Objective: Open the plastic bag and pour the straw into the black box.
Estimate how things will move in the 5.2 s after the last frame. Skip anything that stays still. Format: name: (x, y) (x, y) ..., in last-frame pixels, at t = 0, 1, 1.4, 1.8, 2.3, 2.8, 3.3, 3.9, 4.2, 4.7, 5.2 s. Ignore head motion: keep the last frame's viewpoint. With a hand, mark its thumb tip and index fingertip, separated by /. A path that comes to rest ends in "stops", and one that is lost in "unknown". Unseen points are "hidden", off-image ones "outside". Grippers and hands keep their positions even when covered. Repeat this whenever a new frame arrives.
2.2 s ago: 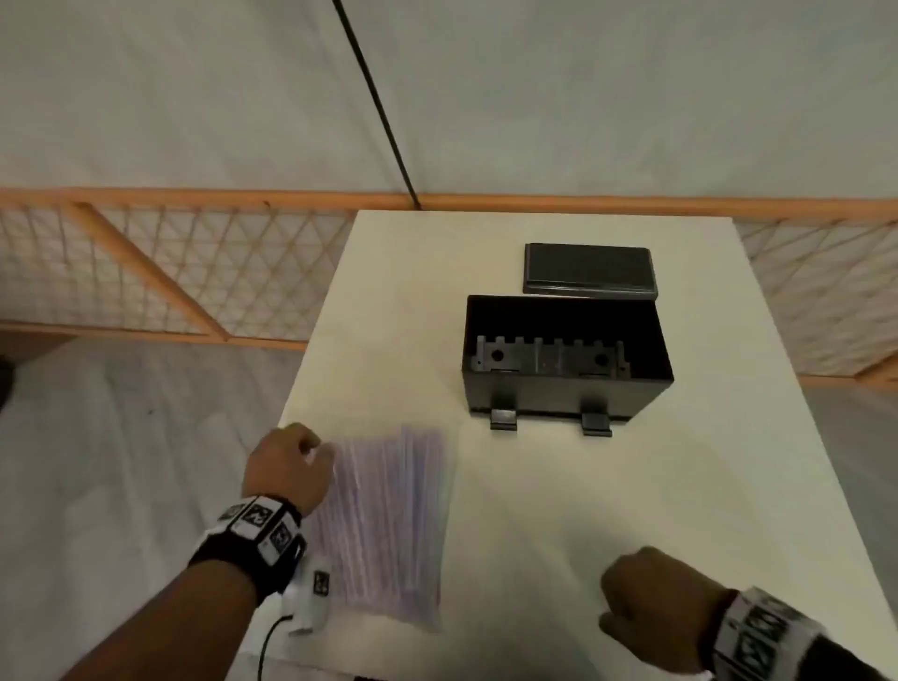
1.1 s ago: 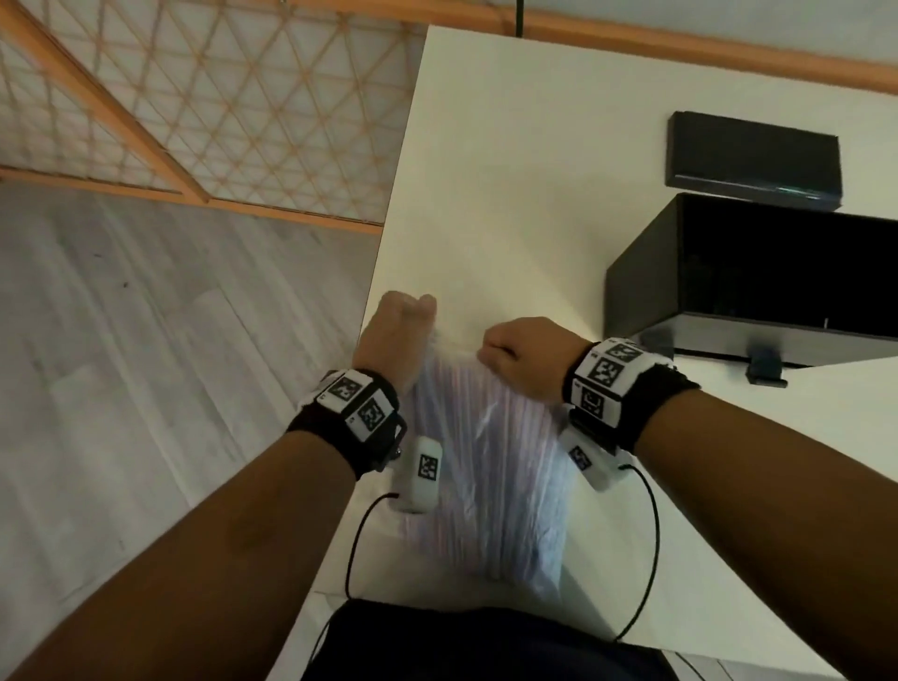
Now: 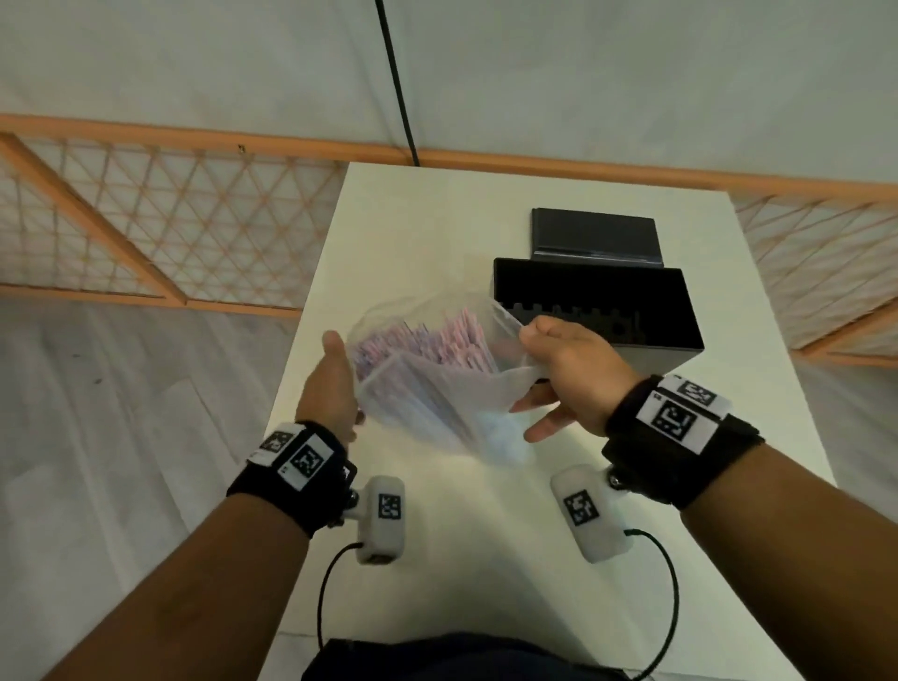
clear plastic bag: (438, 376) (409, 291) (509, 209) (559, 191) (576, 174) (562, 168) (560, 185) (550, 178) (555, 161) (548, 167) (542, 161)
bundle of pink and blue straws: (432, 379) (416, 312) (515, 204) (558, 180) (578, 163) (567, 156) (562, 234) (560, 269) (566, 269) (554, 271) (550, 267)
left hand: (331, 333)/(372, 373) (315, 243)/(385, 268) (533, 194)/(484, 206) (598, 259)/(545, 224) (589, 283)/(558, 217) (569, 267)/(558, 215) (554, 282)/(540, 230) (563, 224)/(513, 194) (542, 182)/(516, 170) (553, 149)/(534, 163) (516, 136)/(509, 150)
right hand: (517, 330)/(510, 350) (439, 189)/(456, 242) (538, 153)/(562, 181) (582, 234)/(564, 197) (583, 277)/(592, 189) (577, 274)/(589, 182) (575, 289)/(584, 210) (569, 255)/(578, 184) (584, 218)/(592, 151) (531, 197)/(515, 171) (557, 155)/(540, 161)

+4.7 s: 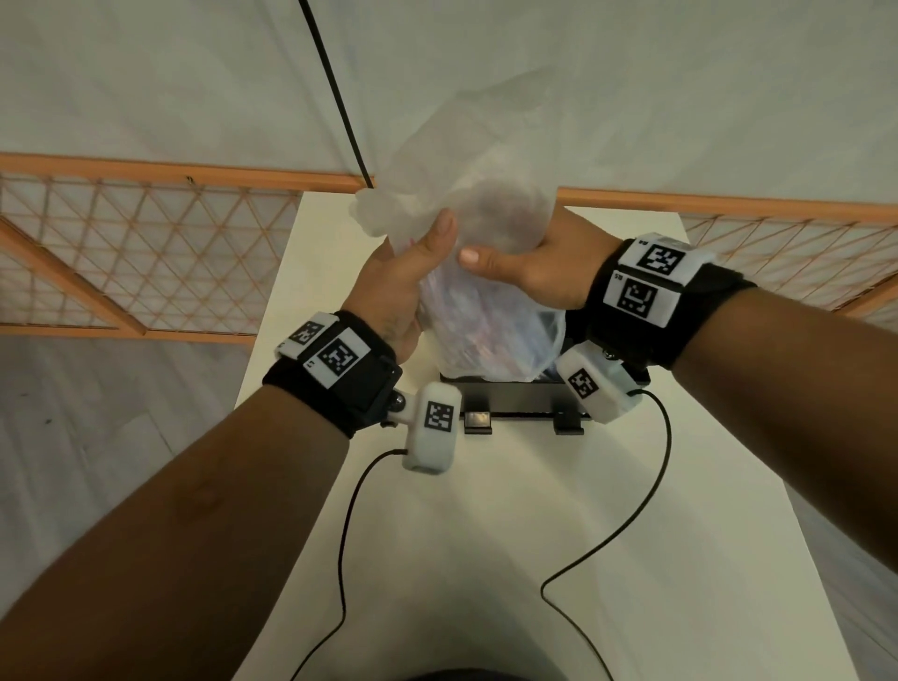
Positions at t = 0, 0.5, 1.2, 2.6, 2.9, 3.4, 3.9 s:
clear plastic bag: (474, 218) (469, 211) (458, 188) (435, 171) (428, 161) (452, 141) (491, 119)
bundle of pink and blue straws: (488, 320) (481, 316) (485, 318) (471, 331) (471, 330) (471, 339) (487, 338)
left hand: (468, 208)/(466, 208) (430, 196)/(441, 195) (470, 253)/(454, 254) (320, 253)/(430, 243) (357, 248)/(441, 242) (355, 255)/(436, 260) (321, 235)/(370, 263)
right hand: (457, 249)/(445, 219) (483, 206)/(469, 209) (494, 165)/(477, 177) (484, 116)/(461, 149) (478, 98)/(454, 135) (529, 17)/(494, 65) outside/(593, 15)

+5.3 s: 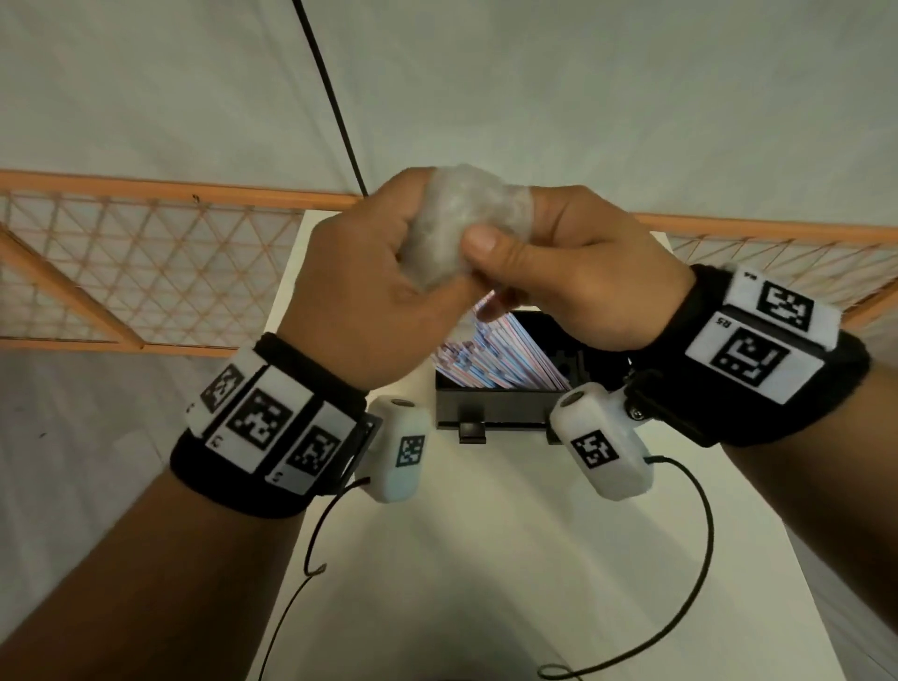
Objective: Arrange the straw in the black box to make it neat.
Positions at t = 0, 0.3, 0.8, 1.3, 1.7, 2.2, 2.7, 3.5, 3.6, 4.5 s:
clear plastic bag: (460, 218) (318, 286) (374, 396) (391, 413) hidden hidden hidden hidden hidden hidden
open black box: (530, 376) (530, 376) (533, 373) (537, 376) (544, 407) (545, 412) (544, 410) (550, 409) stops
single pink striped straw: hidden hidden hidden hidden hidden hidden hidden (458, 310) (459, 310) (504, 297)
left hand: (490, 255)/(476, 184) (307, 280)/(318, 269) (353, 390)/(354, 381) (395, 425)/(381, 403) (398, 404)/(373, 374) (458, 424)/(424, 428) (434, 436)/(413, 433) (449, 340)/(455, 321) (459, 340)/(468, 317) (468, 310)/(469, 306)
right hand: (465, 252)/(447, 252) (540, 336)/(563, 332) (552, 421)/(552, 392) (555, 404)/(540, 397) (565, 449)/(550, 443) (565, 464)/(569, 444) (595, 462)/(594, 443) (568, 471)/(556, 455) (559, 470)/(553, 452) (565, 463)/(554, 453)

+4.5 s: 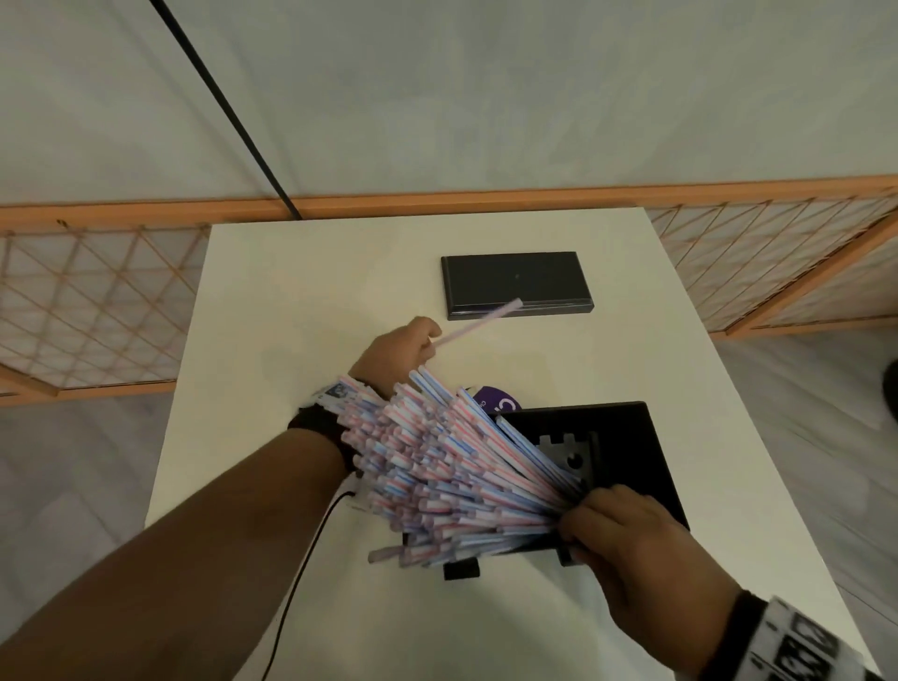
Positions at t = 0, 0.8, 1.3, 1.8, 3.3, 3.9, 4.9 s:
bundle of pink and blue straws: (446, 475) (446, 475) (446, 475) (446, 475) (448, 452) (456, 446) (453, 447)
open black box: (558, 484) (541, 511) (559, 515) stops
single pink striped straw: (474, 324) (195, 153) (462, 436) (503, 428) hidden hidden hidden
left hand: (431, 347)/(432, 339) (248, 254)/(235, 240) (565, 472)/(560, 477) (521, 412)/(520, 431) (462, 510)/(455, 555) (439, 517)/(459, 527) (369, 488)/(380, 477)
right hand: (582, 558)/(568, 553) (598, 547)/(616, 531) (583, 492)/(572, 426) (578, 475)/(564, 473) (505, 543)/(549, 566) (499, 546)/(538, 562) (465, 581)/(467, 543)

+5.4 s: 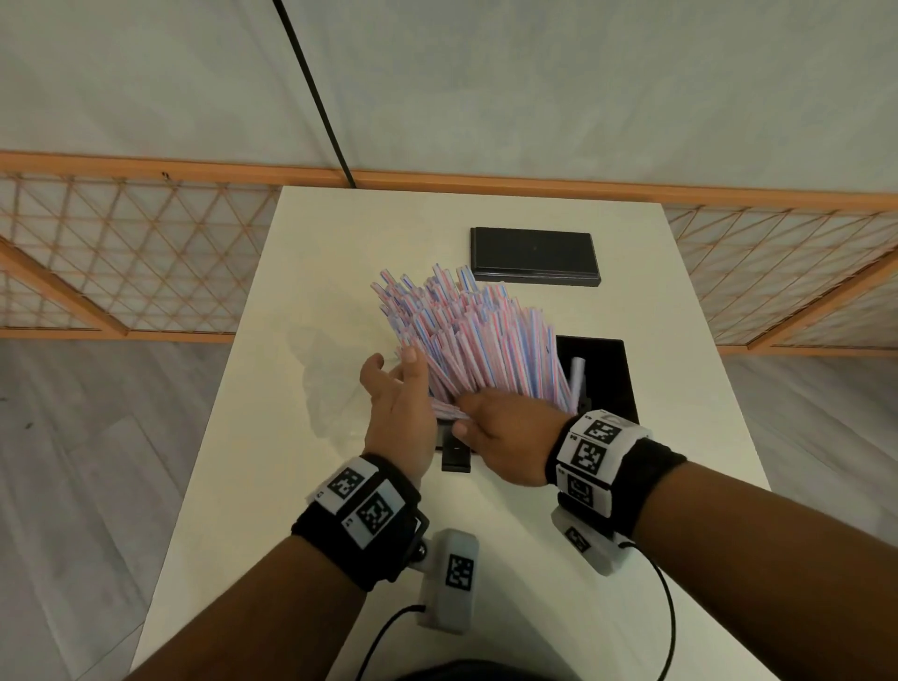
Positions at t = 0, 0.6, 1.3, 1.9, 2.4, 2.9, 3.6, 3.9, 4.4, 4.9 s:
left hand: (405, 340)/(382, 346) (456, 402)/(409, 360) (459, 391)/(416, 366) (467, 391)/(437, 373) (488, 393)/(434, 367) (477, 400)/(429, 383) (466, 388)/(431, 386) (462, 360)/(443, 356) (443, 350)/(419, 356) (471, 396)/(432, 365)
right hand: (456, 427)/(462, 424) (455, 440)/(473, 423) (627, 375)/(667, 333) (471, 411)/(494, 394) (563, 408)/(578, 389) (555, 411)/(556, 405) (536, 404)/(559, 417) (512, 407)/(519, 419) (491, 413)/(504, 442) (487, 414)/(498, 427)

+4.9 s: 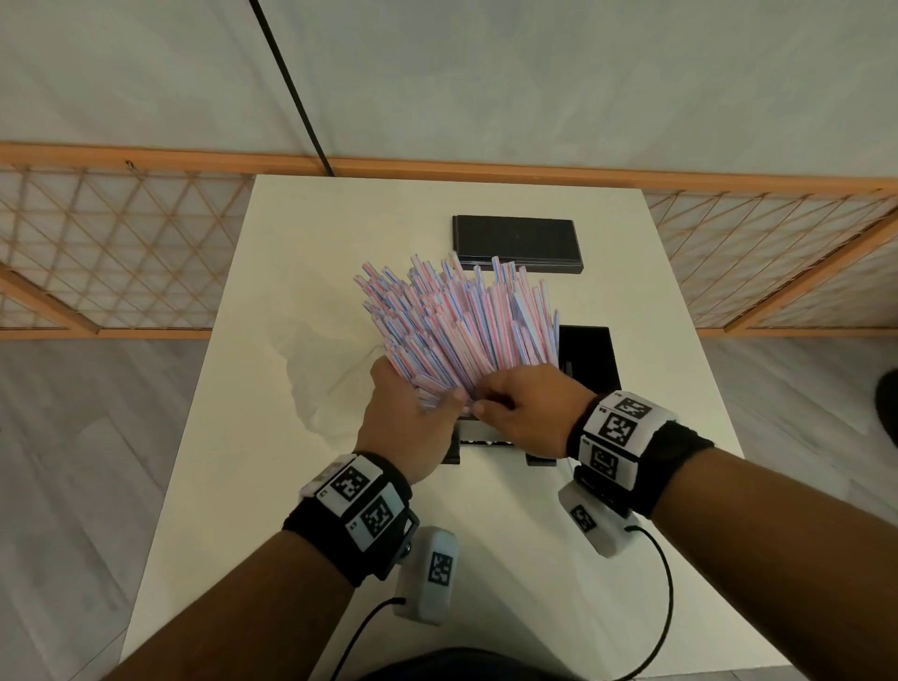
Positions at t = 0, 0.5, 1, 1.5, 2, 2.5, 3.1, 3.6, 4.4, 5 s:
bundle of pink and blue straws: (460, 331) (460, 341) (451, 341) (449, 337) (443, 337) (440, 343) (442, 342) (442, 343) (443, 338) (453, 337)
left hand: (456, 387)/(416, 356) (459, 399)/(408, 370) (460, 408)/(415, 380) (462, 404)/(425, 373) (463, 404)/(431, 378) (461, 413)/(421, 379) (465, 408)/(430, 383) (463, 408)/(421, 381) (453, 356)/(422, 349) (426, 356)/(406, 367)
right hand: (473, 404)/(485, 417) (552, 385)/(566, 394) (530, 402)/(538, 392) (503, 379)/(512, 360) (499, 338)/(522, 346) (499, 370)/(523, 366) (512, 387)/(532, 381) (514, 357)/(517, 344) (470, 412)/(504, 434) (460, 402)/(477, 404)

